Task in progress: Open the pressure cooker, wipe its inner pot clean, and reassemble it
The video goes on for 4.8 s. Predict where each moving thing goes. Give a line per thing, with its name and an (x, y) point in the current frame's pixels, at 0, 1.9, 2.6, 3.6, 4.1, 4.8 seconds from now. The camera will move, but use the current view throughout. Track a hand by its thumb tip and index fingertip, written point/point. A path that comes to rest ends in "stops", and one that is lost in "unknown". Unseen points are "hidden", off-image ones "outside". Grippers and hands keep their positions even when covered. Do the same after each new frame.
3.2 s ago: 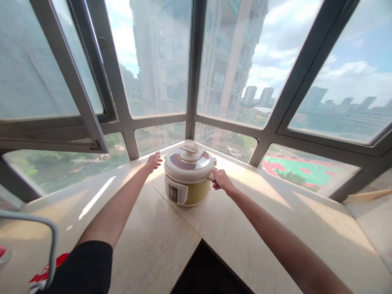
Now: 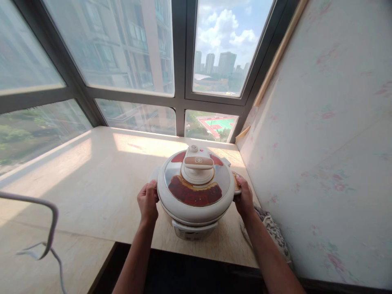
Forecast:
left hand: (154, 181)/(151, 195) (154, 175)/(154, 179) (153, 177)/(153, 181) (153, 179)/(153, 183) stops
right hand: (237, 177)/(229, 173) (237, 177)/(236, 186) (239, 178)/(236, 189) (237, 182)/(235, 187) (238, 178)/(240, 174) (179, 171)/(184, 162)

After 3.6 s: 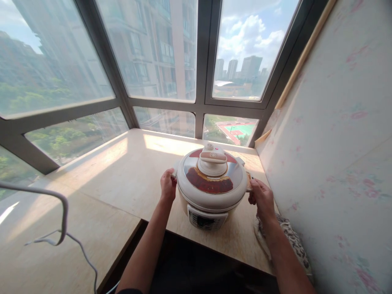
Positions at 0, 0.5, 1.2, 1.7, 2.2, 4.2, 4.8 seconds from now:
white and maroon cooker lid: (212, 173) (211, 174) (209, 176) (208, 176) (208, 177) (237, 123) (234, 153)
left hand: (174, 169)/(173, 173) (174, 169)/(173, 175) (173, 169)/(172, 174) (173, 169)/(173, 175) (174, 167)/(177, 159) (174, 166)/(178, 161) (172, 166)/(177, 163)
right hand: (250, 179)/(248, 185) (251, 176)/(254, 174) (196, 162)/(200, 156) (197, 160)/(202, 155) (197, 159)/(204, 156) (240, 105)/(242, 118) (231, 141)/(236, 143)

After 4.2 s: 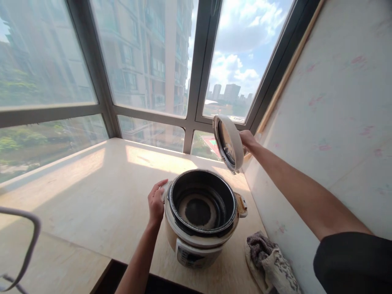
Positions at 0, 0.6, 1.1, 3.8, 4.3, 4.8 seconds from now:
cream and olive pressure cooker body: (200, 237) (200, 237) (200, 237) (169, 235) (159, 227) (160, 230)
white and maroon cooker lid: (228, 144) (223, 172) (222, 178) (227, 184) stops
black inner pot: (202, 203) (202, 203) (202, 203) (175, 200) (161, 196) (160, 198)
left hand: (162, 188)/(167, 182) (161, 188)/(165, 184) (160, 189)/(165, 184) (139, 185)/(139, 180) (122, 184)/(125, 182) unknown
right hand: (231, 129)/(232, 140) (220, 159)/(225, 162) (222, 167)/(227, 168) (214, 185)/(211, 185) (195, 185)/(193, 183) (190, 181)/(191, 186)

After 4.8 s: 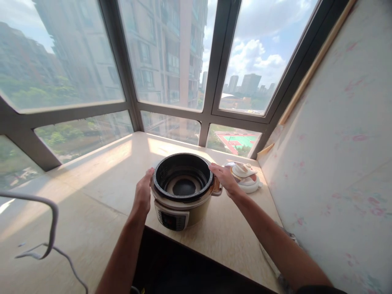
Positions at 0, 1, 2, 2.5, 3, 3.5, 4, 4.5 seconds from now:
cream and olive pressure cooker body: (182, 204) (182, 191) (182, 191) (182, 191) (182, 191) (182, 191) (183, 191) (175, 186)
black inner pot: (183, 177) (272, 156) (258, 204) (250, 207) stops
right hand: (208, 165)/(209, 171) (308, 157)/(299, 143) (280, 201)/(274, 193) (270, 203)/(268, 197) (267, 204)/(267, 198) (271, 201)/(274, 197) (219, 197)/(221, 177) (200, 203)/(205, 177)

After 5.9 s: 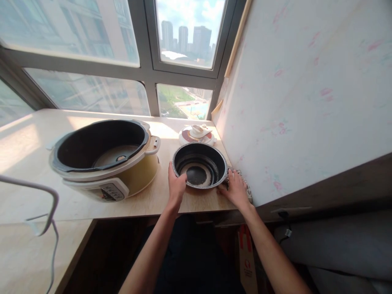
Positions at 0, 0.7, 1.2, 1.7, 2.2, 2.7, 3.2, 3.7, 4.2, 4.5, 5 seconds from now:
black inner pot: (200, 167) (197, 175) (194, 177) (195, 176) (191, 177) (192, 179) (192, 176) stops
gray and white cloth: (243, 190) (242, 182) (209, 165) (180, 180) (181, 186) (182, 177) (207, 163) (219, 184) (199, 177) (195, 183) (204, 184)
left hand: (186, 175)/(174, 158) (176, 172)/(169, 160) (175, 170)/(170, 160) (158, 170)/(172, 160) (151, 172)/(173, 161) (157, 169)/(174, 161) (173, 172)/(173, 163) stops
right hand: (220, 189)/(228, 170) (244, 173)/(245, 166) (210, 153)/(209, 145) (179, 173)/(176, 162) (185, 184)/(167, 174) (177, 166)/(170, 155) (209, 149)/(205, 147) (219, 172)/(213, 168) (196, 166)/(194, 162) (181, 180)/(180, 169) (201, 191)/(190, 189)

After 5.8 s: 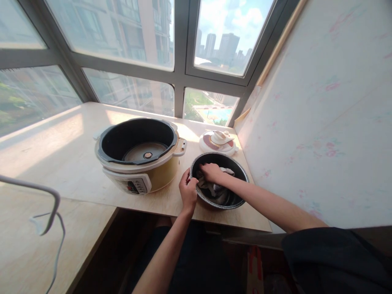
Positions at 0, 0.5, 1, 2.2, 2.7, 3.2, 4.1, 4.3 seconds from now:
gray and white cloth: (217, 184) (221, 196) (226, 178) (244, 184) (228, 203) (208, 192) (220, 164) (232, 175)
right hand: (204, 174)/(201, 170) (209, 200)/(199, 193) (216, 181)/(212, 179) (244, 177)/(240, 167) (225, 198)/(222, 186) (198, 184)/(197, 171) (221, 154)/(215, 149) (236, 162)/(232, 157)

